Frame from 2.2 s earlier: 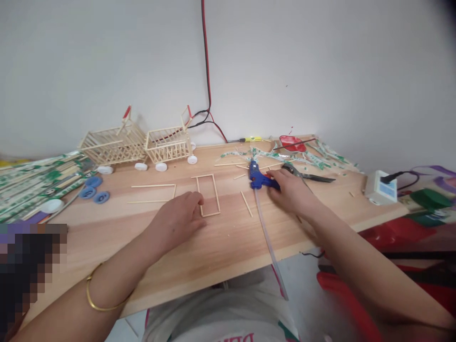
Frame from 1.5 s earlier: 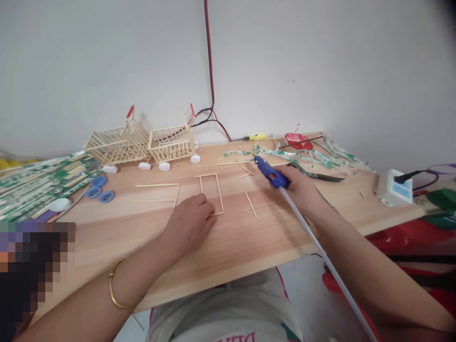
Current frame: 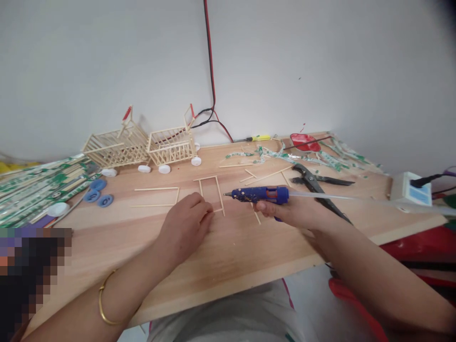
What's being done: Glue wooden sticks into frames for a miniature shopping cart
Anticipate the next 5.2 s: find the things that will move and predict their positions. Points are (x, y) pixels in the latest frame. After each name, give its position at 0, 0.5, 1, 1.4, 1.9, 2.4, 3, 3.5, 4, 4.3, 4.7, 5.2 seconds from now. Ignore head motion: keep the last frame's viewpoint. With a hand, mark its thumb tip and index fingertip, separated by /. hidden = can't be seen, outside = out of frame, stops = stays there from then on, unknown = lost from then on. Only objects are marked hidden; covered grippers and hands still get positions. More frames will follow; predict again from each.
blue hot glue gun: (259, 196) (263, 187) (249, 176) (252, 173) (289, 148) (286, 147) (287, 146) (282, 150) (277, 151) (256, 161) (235, 173) (245, 167)
short wooden stick: (217, 210) (208, 192) (222, 220) (224, 223) (225, 224) (217, 176) hidden hidden (245, 174) (223, 179) (215, 185) (221, 186)
short wooden stick: (247, 179) (247, 179) (247, 179) (247, 179) (247, 179) (247, 179) (247, 179) (239, 178) (228, 176) (219, 175) (208, 180) hidden
left hand: (210, 212)/(211, 217) (201, 199)/(207, 196) (215, 220)/(220, 223) (217, 221)/(224, 226) (218, 222)/(225, 226) (224, 192)/(224, 195) (240, 168)/(240, 174) (241, 179)/(241, 182) (253, 176)/(246, 178) (230, 182)/(228, 181) (218, 184)/(216, 186) (228, 190)/(229, 192)
right hand: (258, 208)/(257, 209) (255, 195)/(260, 205) (244, 180)/(246, 193) (248, 178)/(247, 189) (289, 145)/(278, 162) (285, 145)/(275, 161) (286, 145)/(274, 163) (279, 149)/(271, 166) (264, 164)/(266, 172) (238, 182)/(243, 181) (222, 198)/(226, 190) (229, 188)/(233, 185)

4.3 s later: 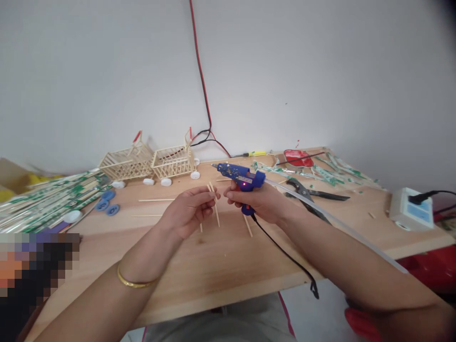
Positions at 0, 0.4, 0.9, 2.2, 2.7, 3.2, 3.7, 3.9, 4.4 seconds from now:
blue hot glue gun: (242, 177) (225, 187) (233, 182) (238, 185) (236, 197) stops
short wooden stick: (213, 192) (207, 197) (212, 199) (202, 201) (196, 202) stops
short wooden stick: (209, 189) (200, 192) hidden hidden hidden hidden hidden hidden hidden
left hand: (219, 196)/(218, 194) (209, 196)/(208, 199) (218, 203)/(219, 204) (200, 205)/(202, 207) (191, 204)/(195, 205) stops
right hand: (226, 195)/(231, 194) (212, 209)/(216, 202) (218, 201)/(223, 198) (227, 201)/(232, 199) (228, 211)/(228, 210) (228, 211)/(224, 204) (228, 210)/(223, 202) (228, 210)/(225, 204) (229, 211)/(228, 206)

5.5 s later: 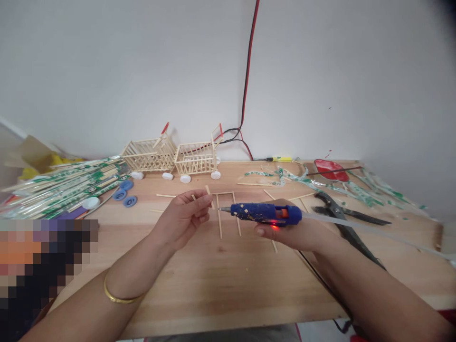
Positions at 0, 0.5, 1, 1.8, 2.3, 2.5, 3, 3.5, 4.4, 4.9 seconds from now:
blue hot glue gun: (266, 214) (262, 218) (262, 218) (263, 203) (273, 192) (286, 193) (278, 208) (281, 211) stops
short wooden stick: (210, 197) (211, 198) (210, 198) (211, 199) (217, 202) (209, 195) (221, 208) (232, 220) (232, 228) (229, 236)
left hand: (213, 198)/(206, 205) (213, 199)/(208, 207) (213, 198)/(208, 207) (214, 199)/(210, 206) (217, 208)/(216, 208) (209, 202)/(210, 201) (218, 214)/(219, 212) (226, 221)/(233, 218) (214, 231)/(225, 220) (219, 229)/(224, 234)
right hand: (253, 233)/(265, 232) (250, 236)/(264, 235) (250, 234)/(261, 235) (250, 217)/(260, 215) (268, 210)/(276, 198) (285, 209)/(292, 199) (285, 216)/(280, 202) (236, 224)/(234, 218) (247, 228)/(243, 228) (241, 235)/(240, 236)

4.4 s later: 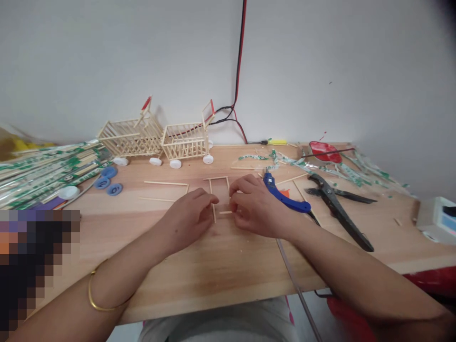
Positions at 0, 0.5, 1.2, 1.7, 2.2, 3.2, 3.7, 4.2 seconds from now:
short wooden stick: (225, 213) (222, 220) (220, 221) (221, 220) (228, 220) stops
left hand: (207, 216)/(218, 205) (212, 214)/(217, 219) (210, 215)/(216, 219) (213, 220)/(222, 218) (218, 221)/(221, 224) stops
right hand: (241, 212)/(237, 212) (235, 219)/(233, 220) (233, 220)/(230, 222) (232, 220)/(230, 221) (233, 220)/(229, 218) (239, 209)/(233, 215) (239, 210)/(232, 216) (240, 213)/(234, 217)

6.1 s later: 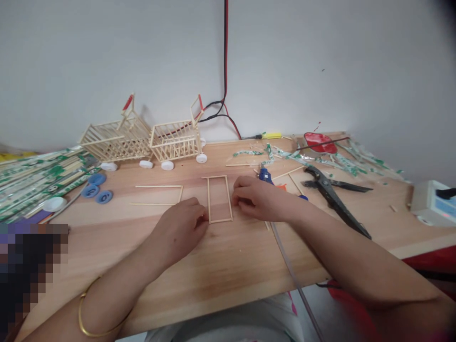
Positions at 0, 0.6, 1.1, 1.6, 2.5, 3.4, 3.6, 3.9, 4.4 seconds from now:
left hand: (202, 221)/(204, 228) (201, 213)/(206, 219) (202, 207)/(215, 200) (196, 196)/(200, 190) (163, 188)/(163, 192) (162, 186)/(159, 192) (162, 186)/(160, 193) (166, 186)/(167, 191) (159, 182)/(164, 184)
right hand: (243, 204)/(236, 209) (239, 198)/(234, 201) (234, 195)/(232, 197) (241, 181)/(237, 184) (240, 183)/(236, 186) (239, 183)/(236, 187) (239, 184)/(235, 188) (238, 184)/(236, 188) (214, 189)/(212, 192)

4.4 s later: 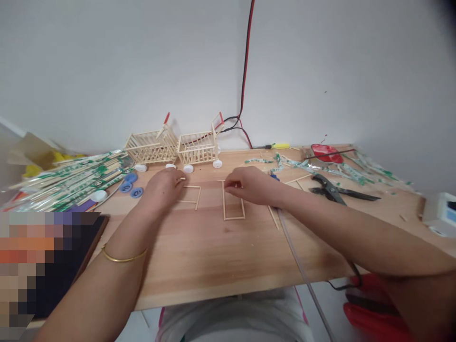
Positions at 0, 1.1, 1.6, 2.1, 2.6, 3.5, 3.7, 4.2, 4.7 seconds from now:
short wooden stick: (182, 179) (215, 195) (232, 196) stops
left hand: (184, 181)/(186, 184) (200, 197)/(208, 185) (191, 202)/(191, 207) (190, 201)/(190, 205) (191, 201)/(190, 206) (185, 202)/(186, 204) (186, 201)/(186, 204) (186, 200)/(185, 204) (199, 188)/(201, 191)
right hand: (231, 189)/(228, 192) (228, 197)/(230, 199) (242, 198)/(242, 200) stops

